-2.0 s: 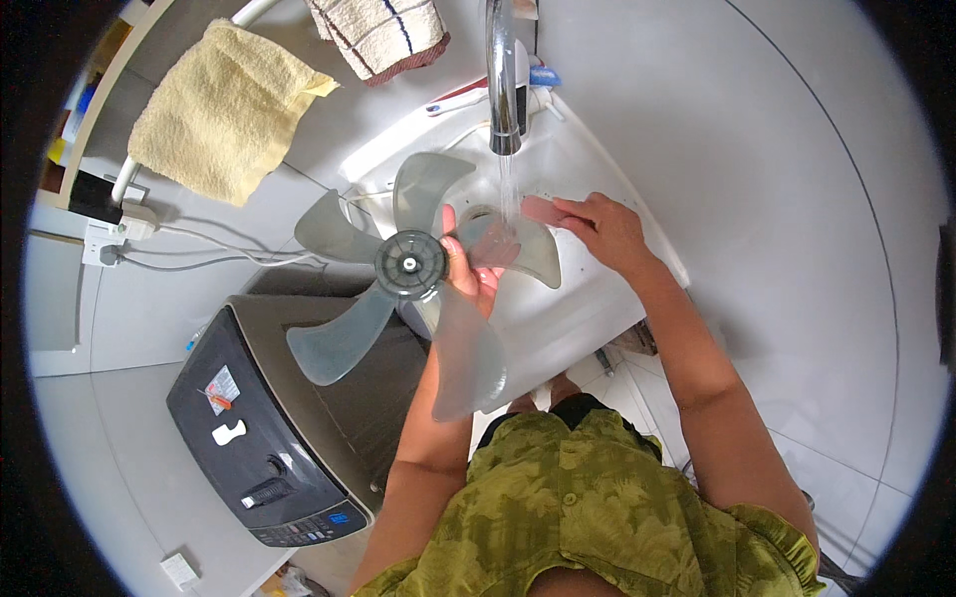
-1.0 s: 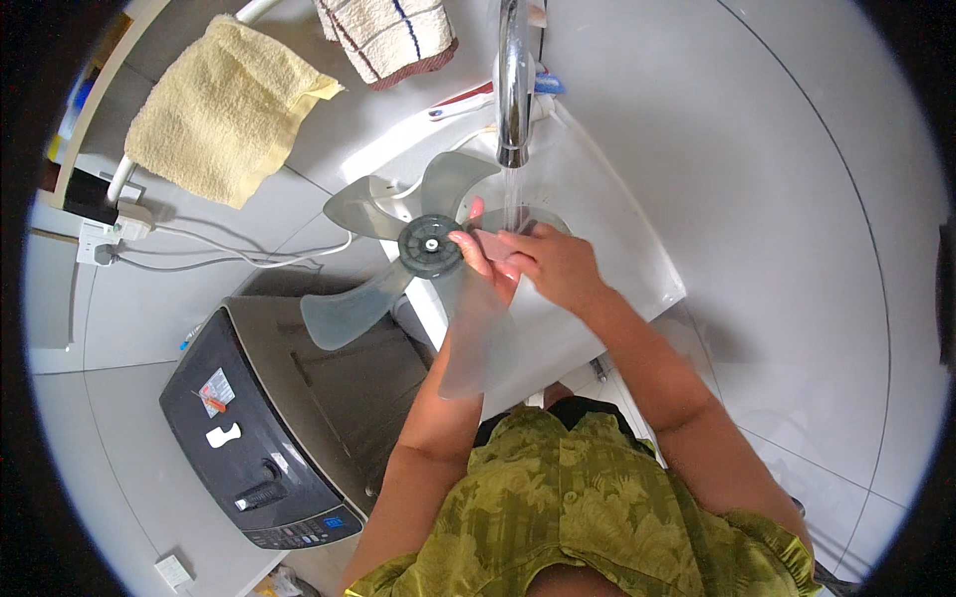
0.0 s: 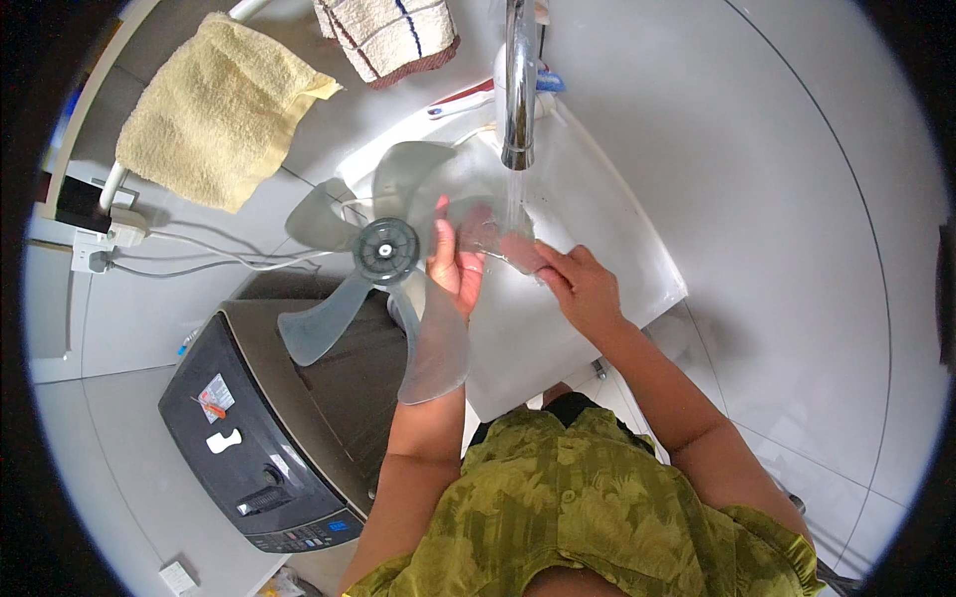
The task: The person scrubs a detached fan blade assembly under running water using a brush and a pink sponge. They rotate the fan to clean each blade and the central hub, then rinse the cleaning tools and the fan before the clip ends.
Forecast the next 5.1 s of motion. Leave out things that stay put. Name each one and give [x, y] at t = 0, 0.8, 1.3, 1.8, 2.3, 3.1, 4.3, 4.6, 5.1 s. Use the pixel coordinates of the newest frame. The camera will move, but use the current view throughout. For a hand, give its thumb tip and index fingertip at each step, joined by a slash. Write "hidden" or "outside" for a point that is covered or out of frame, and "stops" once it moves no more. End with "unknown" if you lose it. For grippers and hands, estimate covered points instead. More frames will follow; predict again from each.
translucent gray fan blade assembly: [385, 251] [383, 269] [384, 275] [398, 275] [401, 269] [393, 269] [402, 295] [402, 299] [396, 294]
pink scrub brush: [523, 255] [525, 235] [519, 256] [529, 221] [529, 208] [530, 262] [559, 230] [530, 256] [524, 261]
left hand: [438, 222]/[451, 196] [471, 223]/[471, 199] [473, 235]/[475, 212] [488, 236]/[486, 213] [488, 235]/[493, 212] [476, 220]/[478, 200] [477, 230]/[472, 213] [475, 228]/[470, 210] [471, 229]/[465, 211]
right hand: [539, 272]/[536, 246] [530, 262]/[537, 227] [528, 281]/[532, 253] [535, 255]/[542, 225] [537, 243]/[544, 217] [536, 290]/[553, 251] [554, 253]/[565, 225] [526, 287]/[537, 253] [525, 292]/[535, 257]

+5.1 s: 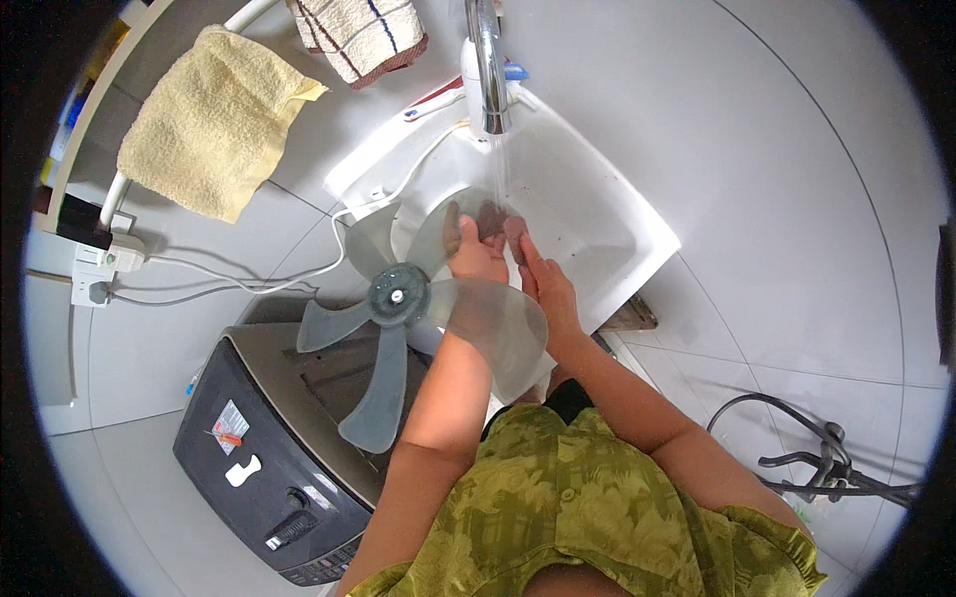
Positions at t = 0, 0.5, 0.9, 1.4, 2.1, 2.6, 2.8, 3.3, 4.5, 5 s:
translucent gray fan blade assembly: [397, 296] [389, 296] [386, 294] [386, 273] [428, 230] [417, 260] [415, 254] [434, 245] [440, 241] [420, 251]
pink scrub brush: [517, 239] [556, 196] [525, 225] [549, 210] [557, 197] [552, 197] [542, 208] [517, 206] [487, 207] [485, 228]
left hand: [461, 219]/[452, 206] [468, 223]/[461, 208] [471, 224]/[463, 208] [495, 244]/[493, 225] [457, 283]/[473, 253] [438, 231]/[455, 203] [453, 224]/[454, 201] [506, 235]/[474, 202] [514, 250]/[512, 234] [466, 224]/[449, 195]
right hand: [523, 268]/[526, 232] [555, 213]/[561, 199] [521, 249]/[517, 229] [558, 214]/[544, 227] [544, 200]/[536, 205] [546, 217]/[546, 204] [561, 209]/[551, 187] [537, 205]/[524, 197] [519, 209]/[511, 197] [517, 231]/[505, 213]

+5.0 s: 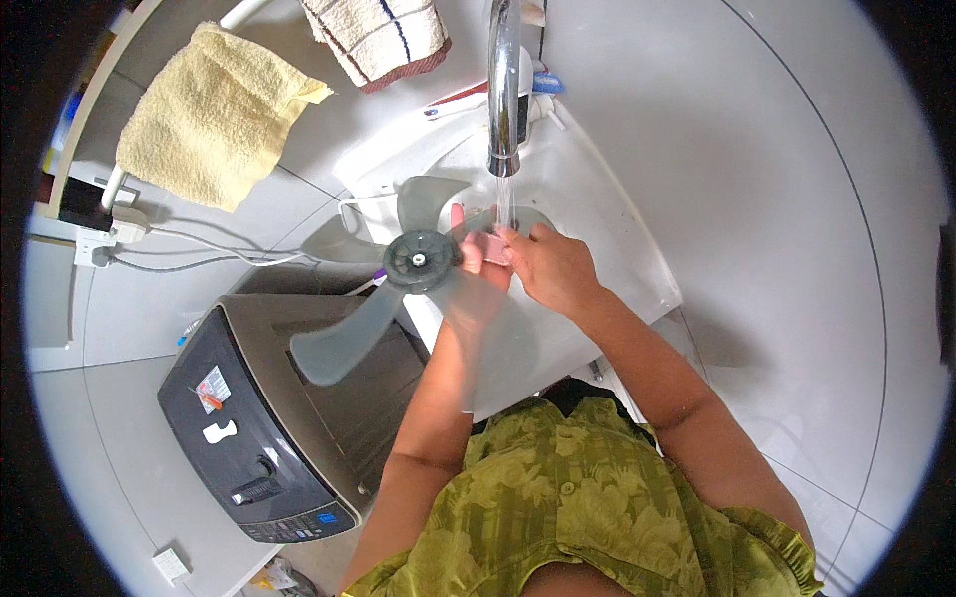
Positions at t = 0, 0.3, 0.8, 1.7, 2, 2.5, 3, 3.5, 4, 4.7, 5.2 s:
translucent gray fan blade assembly: [418, 261] [434, 249] [405, 255] [388, 280] [390, 278] [378, 281] [399, 280] [385, 275] [369, 285] [383, 293] [388, 284]
pink scrub brush: [488, 248] [498, 253] [491, 256] [525, 237] [524, 232] [536, 273] [541, 211] [526, 251] [583, 242] [541, 236] [532, 253]
left hand: [467, 246]/[459, 206] [443, 249]/[475, 205] [439, 229]/[455, 204] [486, 240]/[467, 209] [498, 244]/[476, 211] [483, 240]/[459, 209] [509, 248]/[489, 212] [487, 227]/[468, 200] [464, 228]/[442, 207] [467, 223]/[447, 204] [484, 233]/[468, 210]
right hand: [520, 258]/[513, 236] [521, 262]/[512, 237] [516, 268]/[509, 238] [541, 268]/[529, 228] [537, 259]/[525, 222] [549, 304]/[540, 266] [555, 242]/[545, 202] [541, 284]/[527, 247] [583, 276]/[584, 241] [553, 268]/[548, 237] [555, 277]/[545, 241]

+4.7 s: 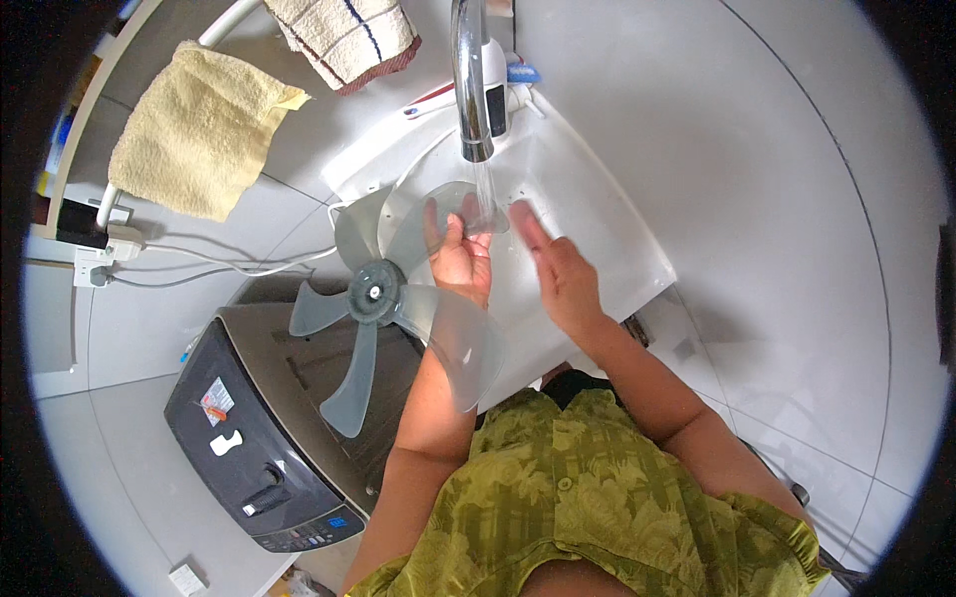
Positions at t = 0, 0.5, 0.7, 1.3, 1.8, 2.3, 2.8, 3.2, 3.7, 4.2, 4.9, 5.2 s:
translucent gray fan blade assembly: [375, 293] [379, 283] [394, 275] [377, 282] [401, 275] [404, 261] [409, 235] [401, 269] [408, 274] [393, 280] [414, 262] [427, 260]
pink scrub brush: [526, 222] [518, 240] [525, 196] [557, 192] [552, 196] [571, 181] [573, 205] [548, 187] [483, 219] [533, 210] [469, 233] [477, 224]
left hand: [452, 217]/[431, 200] [470, 225]/[453, 205] [499, 242]/[488, 216] [476, 227]/[464, 201] [487, 251]/[490, 228] [445, 267]/[439, 247] [479, 285]/[475, 240] [431, 233]/[450, 195] [465, 238]/[476, 215] [476, 258]/[472, 222] [494, 252]/[498, 229] [506, 261]/[507, 232]
right hand: [540, 254]/[532, 223] [543, 262]/[530, 228] [543, 223]/[531, 196] [558, 211]/[564, 180] [536, 218]/[537, 201] [554, 191]/[545, 197] [542, 212]/[541, 213] [536, 212]/[552, 177] [505, 222]/[496, 203] [552, 213]/[540, 196] [499, 234]/[481, 213] [505, 227]/[492, 208]

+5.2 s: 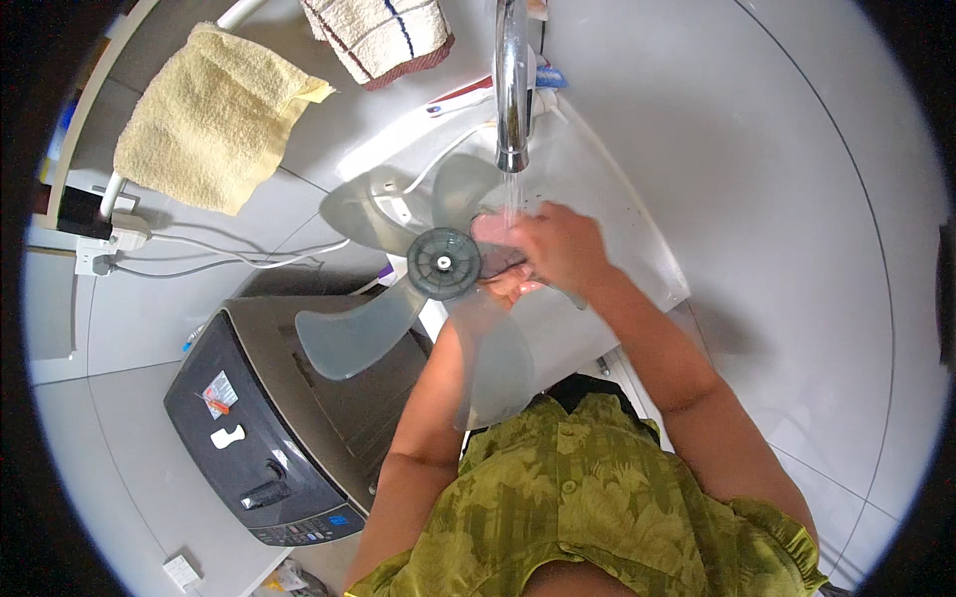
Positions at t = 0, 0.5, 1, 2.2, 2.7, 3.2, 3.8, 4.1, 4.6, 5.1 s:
translucent gray fan blade assembly: [444, 263] [418, 273] [412, 267] [390, 279] [414, 288] [391, 289] [397, 290] [386, 291] [389, 284] [392, 297]
pink scrub brush: [497, 230] [496, 260] [499, 257] [515, 225] [521, 210] [539, 229] [530, 241] [531, 268] [558, 249] [528, 251]
left hand: [524, 269]/[526, 239] [439, 251]/[474, 208] [424, 242]/[471, 208] [488, 226]/[481, 197] [505, 239]/[498, 213] [487, 238]/[478, 208] [494, 242]/[487, 212] [474, 234]/[467, 208] [470, 223]/[488, 207] [466, 223]/[480, 206]
right hand: [526, 235]/[513, 215] [522, 263]/[509, 240] [527, 259]/[512, 238] [527, 240]/[534, 214] [530, 247]/[523, 201] [550, 265]/[541, 225] [546, 273]/[533, 239] [550, 297]/[533, 266] [562, 281]/[566, 241] [540, 287]/[541, 243]

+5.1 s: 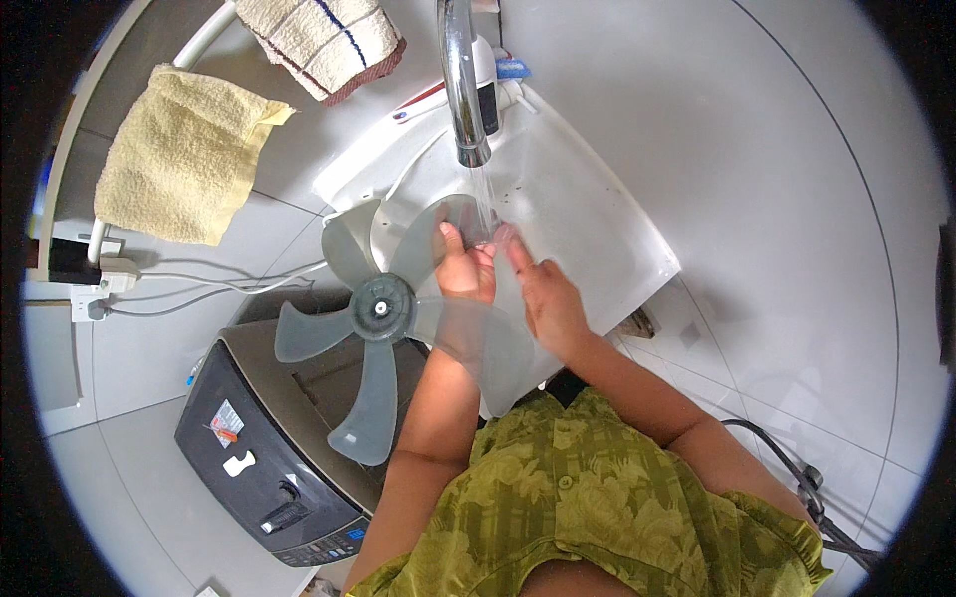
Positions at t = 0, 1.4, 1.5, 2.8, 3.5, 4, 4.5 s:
pink scrub brush: [509, 245] [552, 198] [545, 207] [518, 210] [484, 204] [492, 211] [507, 242]
left hand: [445, 225]/[457, 206] [452, 230]/[456, 213] [446, 229]/[450, 211] [458, 231]/[445, 205] [496, 264]/[461, 213] [496, 264]/[460, 210] [486, 269]/[457, 214]
right hand: [526, 280]/[521, 235] [551, 220]/[556, 184] [542, 242]/[543, 204] [507, 235]/[504, 224] [507, 227]/[500, 200] [515, 236]/[509, 203] [525, 257]/[517, 224]

